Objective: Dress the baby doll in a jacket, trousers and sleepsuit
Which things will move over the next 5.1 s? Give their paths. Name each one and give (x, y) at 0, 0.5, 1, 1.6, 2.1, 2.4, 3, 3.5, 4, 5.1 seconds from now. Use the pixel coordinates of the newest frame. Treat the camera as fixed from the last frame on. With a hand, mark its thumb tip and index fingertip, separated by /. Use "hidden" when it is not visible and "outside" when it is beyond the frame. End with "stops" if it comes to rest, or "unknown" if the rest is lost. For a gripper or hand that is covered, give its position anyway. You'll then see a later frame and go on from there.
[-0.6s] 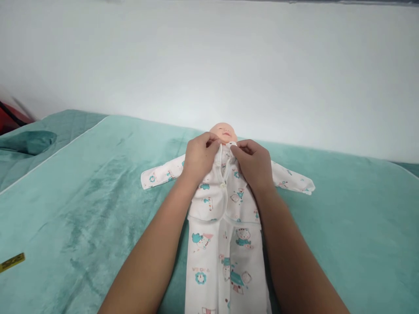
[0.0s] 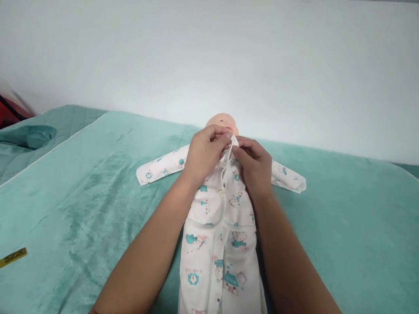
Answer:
left hand: (230, 137)/(231, 138) (225, 142)/(226, 137) (224, 142)/(225, 139) (222, 145)/(223, 137) (220, 147)/(221, 136) (219, 143)/(218, 137) (218, 167)/(219, 169) (221, 162)/(220, 166) (221, 164)/(220, 166) (223, 169)/(217, 166)
right hand: (233, 149)/(232, 147) (230, 149)/(230, 150) (228, 149)/(228, 150) (227, 151)/(225, 153) (224, 154)/(229, 143) (228, 152)/(233, 143) (223, 167)/(230, 170) (236, 166)/(233, 168) (228, 167)/(229, 163) (222, 174)/(224, 165)

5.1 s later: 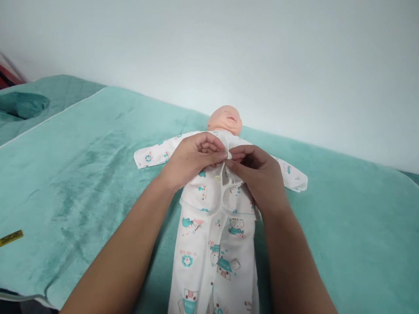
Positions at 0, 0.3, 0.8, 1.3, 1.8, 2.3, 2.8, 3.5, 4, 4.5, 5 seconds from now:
left hand: (232, 156)/(224, 153) (233, 157)/(226, 151) (227, 156)/(219, 149) (225, 157)/(218, 149) (220, 161)/(215, 148) (221, 162)/(210, 148) (223, 162)/(211, 151) (221, 158)/(225, 158) (223, 156)/(229, 152) (219, 181)/(218, 181) (221, 177)/(222, 176)
right hand: (228, 162)/(231, 153) (226, 164)/(227, 155) (228, 160)/(230, 152) (227, 163)/(229, 154) (226, 163)/(229, 156) (225, 163)/(230, 157) (226, 163)/(228, 160) (226, 161)/(228, 158) (230, 153)/(231, 156) (221, 182)/(244, 197) (230, 176)/(232, 183)

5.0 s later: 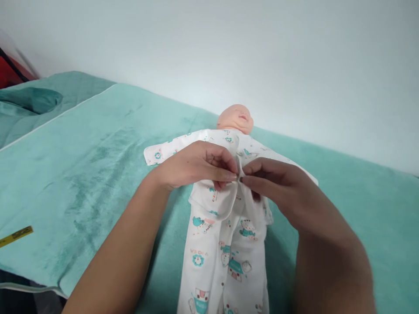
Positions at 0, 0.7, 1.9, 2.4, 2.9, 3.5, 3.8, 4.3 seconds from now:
white printed baby jacket: (233, 170) (235, 172) (233, 171) (233, 173) (234, 171) (233, 177) (235, 187) (231, 187)
left hand: (236, 178)/(237, 177) (238, 178)/(236, 173) (229, 176)/(237, 158) (234, 179)/(239, 159) (217, 166)/(214, 166) (189, 209)/(192, 206) (182, 227)/(181, 233) (183, 225)/(188, 227)
right hand: (245, 177)/(246, 185) (243, 173)/(244, 184) (232, 182)/(240, 185) (234, 183)/(240, 185) (226, 215)/(244, 217) (270, 233)/(264, 226) (281, 242)/(280, 241) (265, 255)/(276, 270)

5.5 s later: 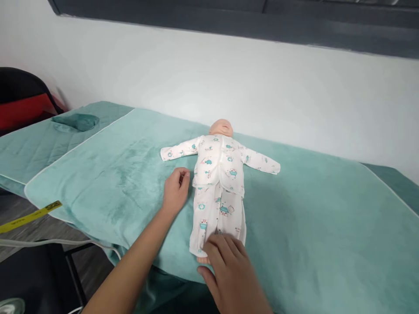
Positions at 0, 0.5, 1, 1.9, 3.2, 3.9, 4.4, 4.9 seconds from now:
white printed baby jacket: (220, 161) (220, 161) (220, 161) (222, 152) (215, 166) (214, 166) (215, 163) (221, 157)
white printed baby trousers: (218, 218) (216, 222) (216, 222) (214, 207) (206, 227) stops
left hand: (188, 174)/(190, 175) (187, 175)/(189, 175) (194, 186)/(198, 175) (198, 172)/(192, 180) (170, 160)/(166, 148) (157, 150)/(161, 144) (196, 162)/(200, 164) (201, 156)/(202, 156)
right hand: (206, 264)/(199, 254) (201, 267)/(196, 270) (235, 268)/(237, 258) (234, 187)/(233, 188) (263, 172)/(276, 162) (266, 171)/(268, 164) (239, 166)/(236, 180) (243, 169)/(238, 162)

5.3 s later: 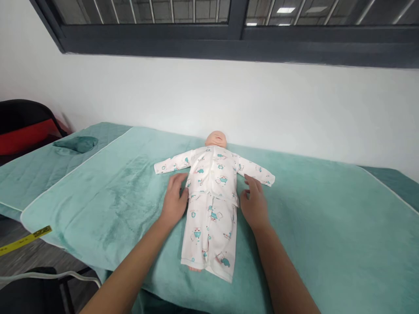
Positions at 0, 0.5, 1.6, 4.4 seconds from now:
left hand: (187, 188)/(190, 178) (194, 213)/(195, 205) (186, 274)/(193, 270) outside/(166, 273)
right hand: (244, 192)/(241, 177) (237, 207)/(234, 191) (240, 256)/(250, 277) outside/(189, 268)

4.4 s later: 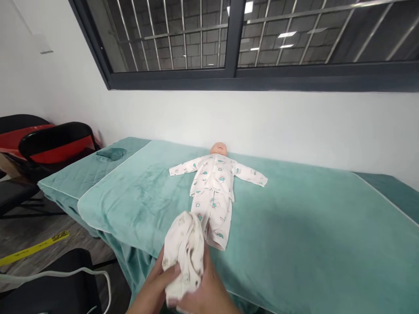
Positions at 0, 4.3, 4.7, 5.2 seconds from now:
cream patterned sleepsuit: (184, 255) (296, 205) stops
left hand: (180, 261)/(179, 235) (192, 231)/(199, 220) (211, 155)/(218, 153) (212, 156)/(218, 153)
right hand: (170, 300)/(195, 231) (226, 170)/(225, 167) (216, 155)/(219, 158) (223, 152)/(223, 156)

